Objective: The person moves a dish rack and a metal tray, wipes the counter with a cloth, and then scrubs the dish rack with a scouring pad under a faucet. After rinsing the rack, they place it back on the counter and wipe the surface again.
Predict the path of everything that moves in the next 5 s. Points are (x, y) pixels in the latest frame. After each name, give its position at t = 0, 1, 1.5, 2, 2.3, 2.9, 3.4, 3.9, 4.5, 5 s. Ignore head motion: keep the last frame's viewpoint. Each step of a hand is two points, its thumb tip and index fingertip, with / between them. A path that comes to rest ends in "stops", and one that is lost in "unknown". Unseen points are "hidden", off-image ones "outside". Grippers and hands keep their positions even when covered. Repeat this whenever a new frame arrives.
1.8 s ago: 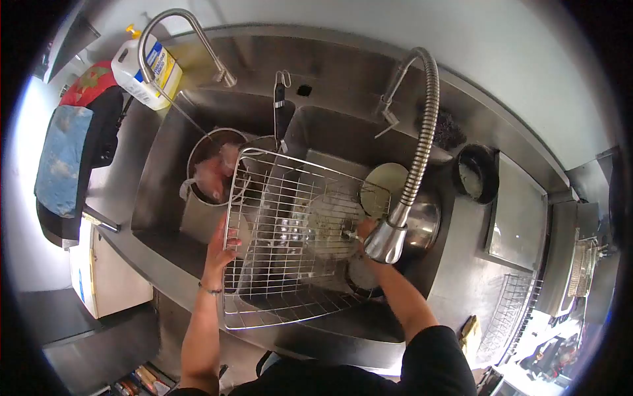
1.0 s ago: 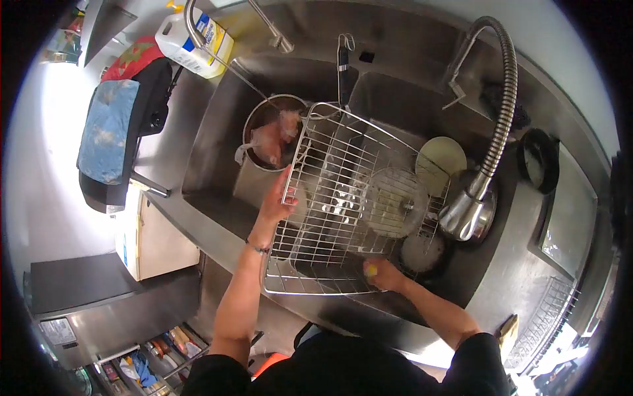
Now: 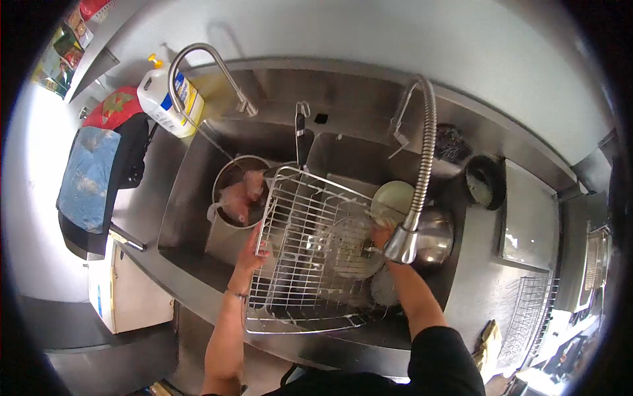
wire dish rack: (312, 252) (303, 287) (302, 299) (312, 297) (318, 267) (343, 268) (352, 263) (353, 257) (366, 289) (329, 312)
yellow scouring sponge: (377, 228) (483, 187) stops
flexible spray faucet: (427, 158) (427, 158) (427, 158) (427, 158) (427, 158) (427, 158) (427, 158) (427, 158) (427, 158) (434, 133)
left hand: (267, 254)/(260, 223) (256, 329)/(207, 270) (263, 347)/(216, 299) (258, 333)/(223, 294) (235, 322)/(219, 276) (258, 318)/(240, 264) (271, 314)/(258, 256) (271, 288)/(269, 246) (282, 308)/(275, 283) (289, 319)/(284, 295)
right hand: (370, 227)/(364, 223) (384, 180)/(386, 165) (363, 246)/(361, 239) (384, 223)/(388, 204) (420, 228)/(424, 216) (428, 253)/(422, 251) (416, 263)/(417, 260) (407, 264)/(405, 266) (428, 298)/(430, 275) (390, 234)/(400, 200)

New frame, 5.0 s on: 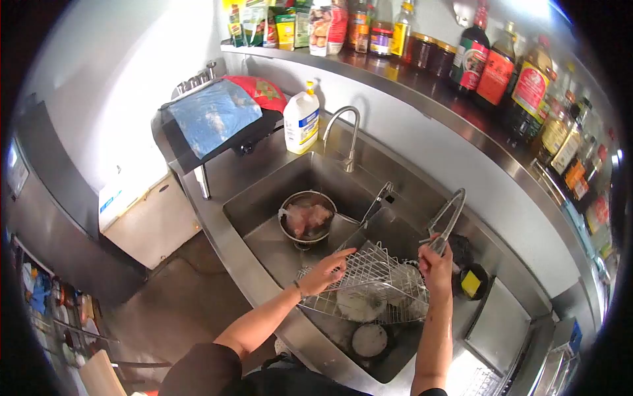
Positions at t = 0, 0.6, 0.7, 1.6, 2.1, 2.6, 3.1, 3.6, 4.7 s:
wire dish rack: (368, 285) (367, 287) (366, 286) (385, 289) (381, 290) (383, 290) (383, 289) (382, 285) (375, 289)
flexible spray faucet: (452, 220) (437, 216) (437, 215) (438, 210) stops
left hand: (346, 277)/(344, 268) (396, 239)/(396, 254) (394, 234)/(399, 251) (398, 239)/(398, 251) (384, 252)/(388, 256) (389, 250)/(394, 259) (390, 243)/(392, 253) (361, 240)/(366, 252) (351, 254)/(351, 261)
right hand: (420, 247)/(428, 238) (402, 232)/(403, 239) (401, 231)/(401, 239) (399, 227)/(398, 242) (395, 231)/(393, 243) (394, 234)/(398, 241) (395, 232)/(391, 235) (391, 229)/(383, 234) (374, 220)/(359, 239)

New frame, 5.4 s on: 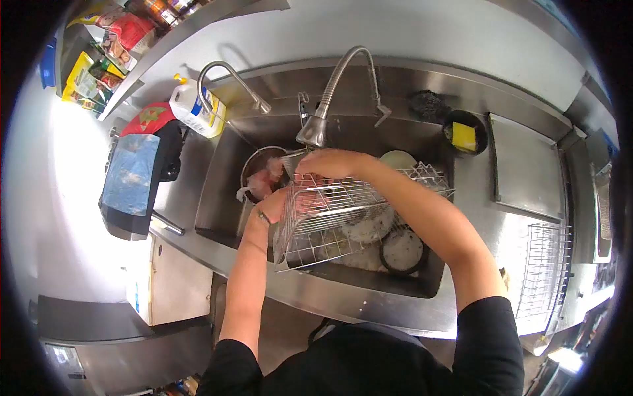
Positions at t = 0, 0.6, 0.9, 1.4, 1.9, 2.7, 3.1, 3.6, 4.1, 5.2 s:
wire dish rack: (354, 216) (346, 217) (354, 222) (352, 215) (301, 215) (313, 213) (311, 216) (312, 231) (333, 229) (312, 246)
flexible spray faucet: (331, 89) (331, 89) (331, 89) (331, 89) (331, 89) (330, 87) (364, 111) (376, 107) (357, 101) (357, 101)
left hand: (299, 179)/(317, 188) (317, 165)/(331, 166) (304, 206)/(315, 190) (288, 225)/(278, 205) (203, 245)/(199, 224) (225, 223)/(223, 205) (250, 238)/(239, 217) (285, 257)/(276, 226) (281, 262)/(274, 232) (271, 271)/(264, 247)
right hand: (293, 167)/(304, 180) (301, 159)/(310, 176) (311, 156)/(320, 177) (297, 154)/(296, 166) (299, 157)/(312, 172) (312, 128)/(311, 119) (362, 165)/(361, 158) (392, 174)/(395, 166) (400, 184)/(393, 175) (365, 192)/(367, 196)

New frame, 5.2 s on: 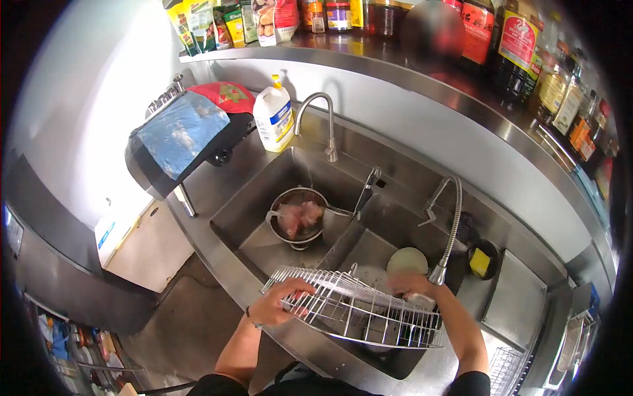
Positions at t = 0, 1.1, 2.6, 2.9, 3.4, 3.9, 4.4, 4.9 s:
wire dish rack: (356, 307) (374, 294) (368, 285) (367, 289) (373, 287) (365, 287) (368, 288) (356, 283)
left hand: (308, 311)/(313, 290) (315, 294)/(322, 268) (311, 281)/(312, 257) (320, 288)/(323, 265) (311, 283)/(311, 258) (322, 289)/(328, 266) (311, 276)/(312, 254) (285, 271)/(280, 242)
right hand: (394, 277)/(390, 279) (415, 286)/(408, 285) (410, 262)/(412, 265) (410, 271)/(411, 276) (404, 259)/(397, 252) (399, 271)/(396, 267) (402, 264)/(402, 260) (418, 264)/(412, 263)

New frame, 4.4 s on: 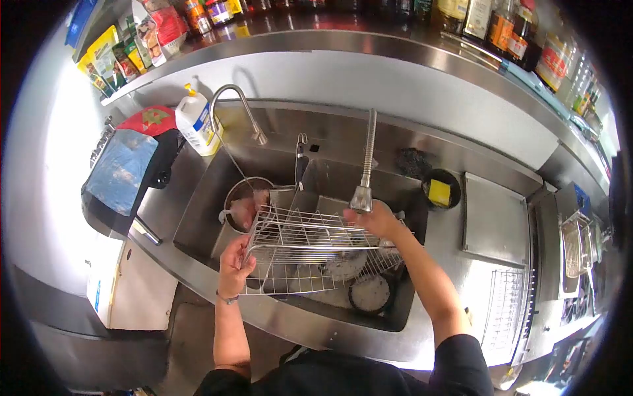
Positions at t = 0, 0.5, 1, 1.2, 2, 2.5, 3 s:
wire dish rack: (318, 251) (301, 251) (275, 251) (269, 250) (300, 252) (350, 249) (397, 253)
left hand: (255, 257)/(250, 236) (223, 259)/(213, 235) (194, 257)/(184, 234) (194, 254)/(184, 232) (210, 238)/(210, 223) (259, 206)/(265, 202) (345, 229)/(323, 212)
right hand: (348, 218)/(349, 214) (365, 213)/(360, 214) (386, 205)/(364, 202) (382, 212)/(361, 207) (378, 248)/(370, 236) (422, 284)/(423, 251) (451, 307)/(455, 289)

